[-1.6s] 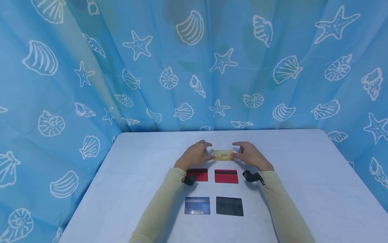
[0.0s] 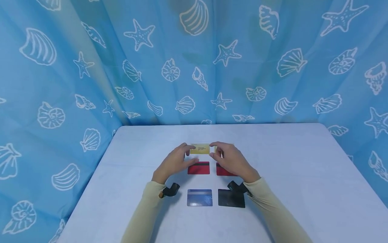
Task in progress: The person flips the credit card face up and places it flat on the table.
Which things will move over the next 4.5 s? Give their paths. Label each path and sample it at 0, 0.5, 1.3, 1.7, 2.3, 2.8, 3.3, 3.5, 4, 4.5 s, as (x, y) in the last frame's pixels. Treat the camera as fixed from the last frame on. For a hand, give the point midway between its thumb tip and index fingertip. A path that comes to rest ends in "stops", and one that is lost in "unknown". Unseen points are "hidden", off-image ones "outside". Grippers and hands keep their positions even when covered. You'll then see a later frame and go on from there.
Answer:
left hand: (200, 153) (198, 159) (195, 166) stops
right hand: (212, 150) (209, 157) (209, 166) stops

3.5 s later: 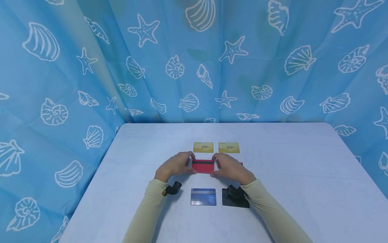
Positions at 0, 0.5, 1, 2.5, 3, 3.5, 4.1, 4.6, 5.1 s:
left hand: (199, 164) (200, 164) (201, 164) (208, 162) (210, 161) stops

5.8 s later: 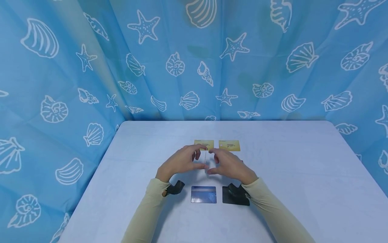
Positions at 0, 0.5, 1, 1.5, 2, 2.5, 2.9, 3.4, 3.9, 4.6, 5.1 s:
left hand: (210, 156) (211, 156) (212, 157) (212, 156) (207, 154) (202, 153) (200, 153) (198, 155) (198, 155) stops

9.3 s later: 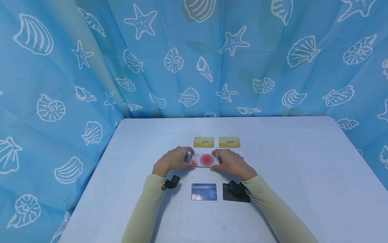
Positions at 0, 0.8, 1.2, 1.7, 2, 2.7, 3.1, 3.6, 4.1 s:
red credit card with black stripe: (243, 159) (243, 159) (243, 159) (243, 159) (243, 159) (243, 159) (243, 159) (232, 164) (233, 163)
left hand: (198, 160) (198, 160) (197, 158) (198, 148) (206, 145) (222, 152) (226, 157) (226, 161) (225, 162)
right hand: (213, 160) (214, 160) (216, 156) (226, 140) (231, 139) (238, 147) (238, 153) (237, 159) (241, 162)

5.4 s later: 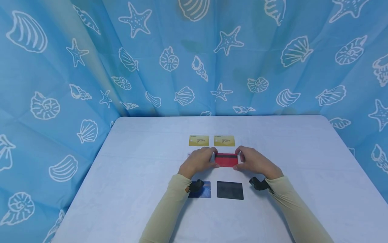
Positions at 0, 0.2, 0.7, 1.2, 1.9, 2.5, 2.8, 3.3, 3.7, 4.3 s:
left hand: (219, 158) (219, 158) (220, 158) (220, 157) (223, 156) (225, 155) (226, 156) (228, 155) (229, 156) (232, 155)

